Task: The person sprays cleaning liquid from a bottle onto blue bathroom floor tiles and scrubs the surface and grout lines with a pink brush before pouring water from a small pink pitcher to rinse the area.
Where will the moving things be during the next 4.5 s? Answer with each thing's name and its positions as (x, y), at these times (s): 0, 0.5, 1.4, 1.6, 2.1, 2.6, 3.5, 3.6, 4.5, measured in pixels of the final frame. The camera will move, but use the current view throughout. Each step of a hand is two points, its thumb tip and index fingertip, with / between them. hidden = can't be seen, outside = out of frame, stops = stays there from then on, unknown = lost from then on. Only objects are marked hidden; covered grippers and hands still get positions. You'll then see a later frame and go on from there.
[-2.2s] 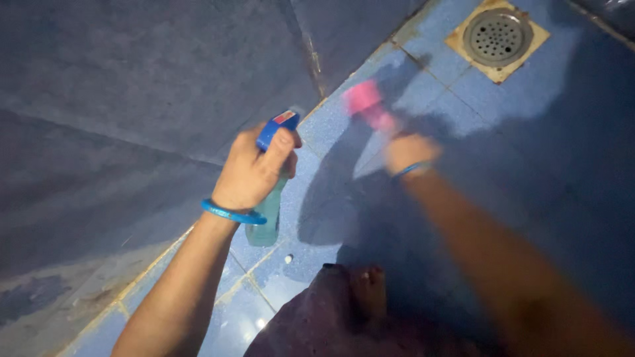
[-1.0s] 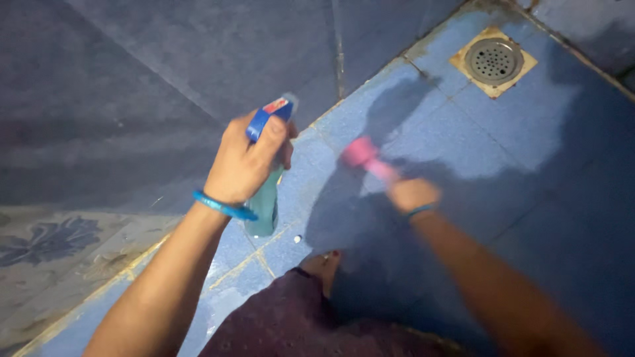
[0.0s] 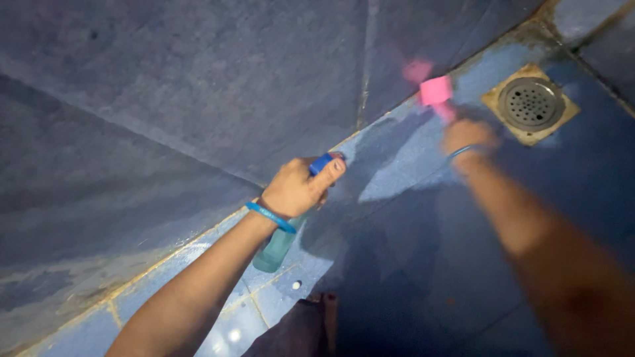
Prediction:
spray bottle with blue trigger head: (294, 218) (309, 207) (296, 198) (303, 194) (320, 198) (333, 203) (331, 214) (343, 213) (460, 238)
pink scrub brush: (442, 105) (449, 122) (434, 109) (326, 215) (352, 210) (376, 196) (599, 200) (516, 184) (385, 255)
left hand: (344, 161)/(326, 190) (363, 154)/(344, 181) (342, 149)/(337, 152) (343, 148)/(332, 166) (367, 154)/(362, 151) (384, 161)/(375, 161) (392, 180)/(380, 171) (409, 184)/(394, 173) (553, 242)/(512, 229)
right hand: (452, 131)/(459, 132) (462, 146)/(470, 147) (436, 138)/(443, 117) (347, 244)/(343, 218) (369, 233)/(370, 215) (380, 203)/(389, 189) (546, 220)/(549, 231) (494, 216)/(500, 228) (410, 292)/(410, 268)

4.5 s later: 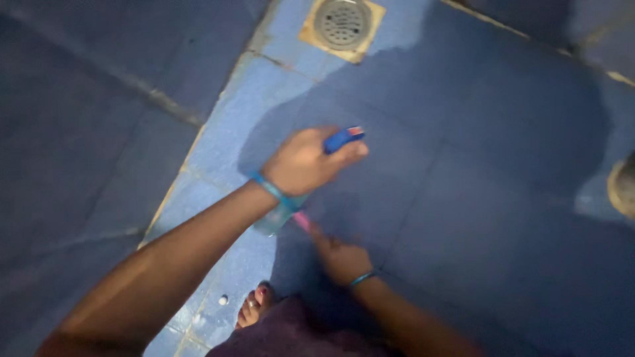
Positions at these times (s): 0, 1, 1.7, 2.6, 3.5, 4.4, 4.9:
spray bottle with blue trigger head: (300, 185) (293, 230) (308, 287) (413, 309) (477, 291) (555, 324) (609, 348)
pink scrub brush: (303, 220) (605, 217) (605, 287) (395, 307) outside (479, 310) outside
left hand: (363, 149)/(345, 151) (357, 216)/(328, 192) (394, 270)/(346, 256) outside/(441, 307) (557, 305)/(504, 276) outside/(593, 309) outside
right hand: (337, 239)/(330, 219) (551, 225)/(562, 227) (576, 302)/(589, 296) (423, 342)/(435, 321) (605, 309)/(604, 312) outside/(478, 344) outside

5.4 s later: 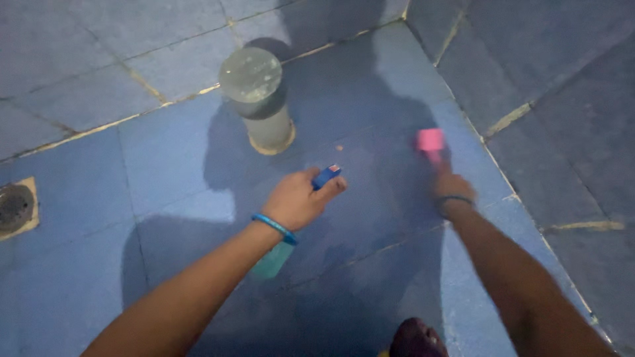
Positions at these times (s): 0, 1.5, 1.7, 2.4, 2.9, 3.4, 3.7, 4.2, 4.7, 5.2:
spray bottle with blue trigger head: (292, 226) (322, 259) (320, 261) (325, 255) (310, 252) (310, 273) (335, 280) (397, 258) (393, 249) (335, 226)
pink scrub brush: (434, 153) (433, 209) (446, 234) (290, 216) (335, 238) (342, 257) (461, 237) (487, 191) (543, 258) (355, 241)
left hand: (345, 182)/(321, 193) (371, 209)/(344, 227) (368, 213)/(343, 225) (381, 200)/(354, 229) (360, 192)/(341, 222) (364, 214)/(338, 245) (397, 226)/(363, 262) (469, 223)/(421, 232) (455, 215)/(415, 226) (379, 176)/(359, 197)
right hand: (436, 176)/(441, 168) (439, 241)/(443, 238) (445, 273)/(450, 259) (341, 237)/(337, 231) (348, 242)/(354, 239) (379, 272)/(379, 263) (449, 273)/(464, 253) (489, 222)/(495, 206) (556, 290)/(557, 280) (389, 264)/(376, 247)

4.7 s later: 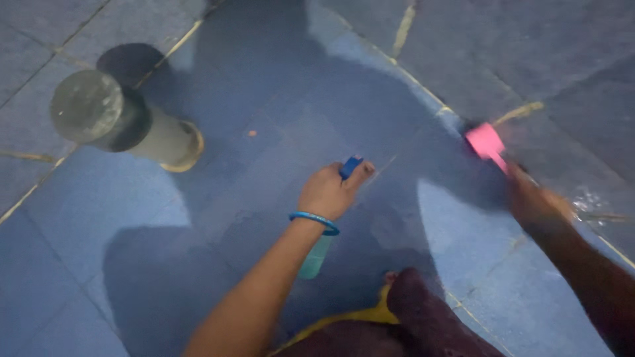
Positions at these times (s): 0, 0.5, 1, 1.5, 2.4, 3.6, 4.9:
spray bottle with blue trigger head: (326, 222) (259, 225) (206, 286) outside outside outside outside
pink scrub brush: (494, 155) (308, 219) (283, 140) (310, 259) (276, 274) (340, 240) (165, 356)
left hand: (370, 164)/(344, 187) (277, 157)/(276, 183) (207, 224)/(216, 246) outside outside outside outside
right hand: (514, 181)/(514, 170) (347, 228)/(330, 215) (299, 158)/(308, 147) (339, 277)/(345, 266) (301, 298)/(298, 276) (342, 272)/(347, 252) outside/(196, 346)

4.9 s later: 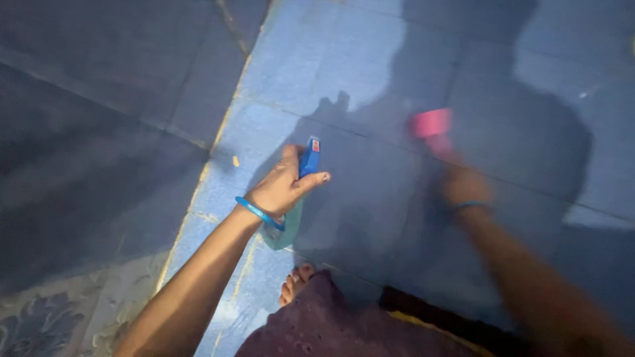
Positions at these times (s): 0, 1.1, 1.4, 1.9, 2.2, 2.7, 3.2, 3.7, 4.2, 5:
spray bottle with blue trigger head: (294, 198) (182, 193) (181, 198) (190, 204) (164, 206) (170, 210) (184, 204) (209, 192) (242, 202) (326, 194)
pink scrub brush: (438, 140) (233, 225) (319, 74) (241, 235) (272, 88) (304, 123) (271, 233) (252, 234) (367, 140) (346, 202)
left hand: (328, 175)/(298, 151) (191, 147)/(193, 158) (190, 154)/(191, 163) (203, 162)/(199, 157) (177, 165)/(172, 171) (181, 169)/(177, 176) (203, 163)/(192, 159) (228, 156)/(214, 143) (279, 176)/(261, 171) (380, 189)/(358, 162)
right hand: (449, 170)/(455, 163) (268, 232)/(249, 216) (320, 121)/(325, 107) (249, 247)/(247, 228) (287, 119)/(288, 105) (332, 147)/(324, 130) (314, 235)/(296, 223) (292, 237)/(281, 225) (381, 184)/(387, 176) (366, 224)/(358, 205)

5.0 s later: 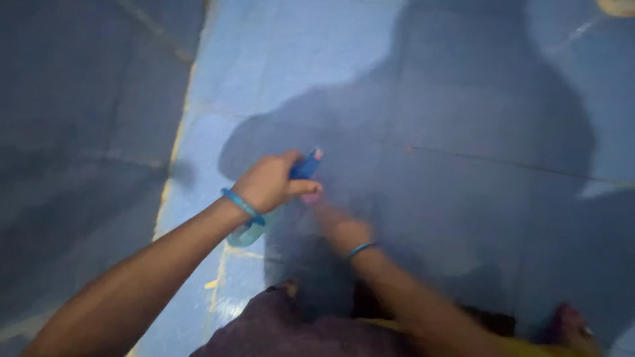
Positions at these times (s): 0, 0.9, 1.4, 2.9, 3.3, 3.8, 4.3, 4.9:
spray bottle with blue trigger head: (272, 201) (323, 198) (368, 220) (606, 285) (585, 265) (616, 217) outside outside
pink scrub brush: (315, 200) (449, 202) (341, 212) outside (576, 310) (488, 210) (547, 202) outside
left hand: (324, 189)/(304, 164) (371, 189)/(342, 167) (418, 215)/(381, 185) outside outside/(621, 230) outside outside outside
right hand: (338, 220)/(326, 201) (462, 244)/(467, 241) (386, 239)/(390, 237) outside outside/(578, 333) (548, 264)/(553, 245) (573, 251)/(581, 237) outside

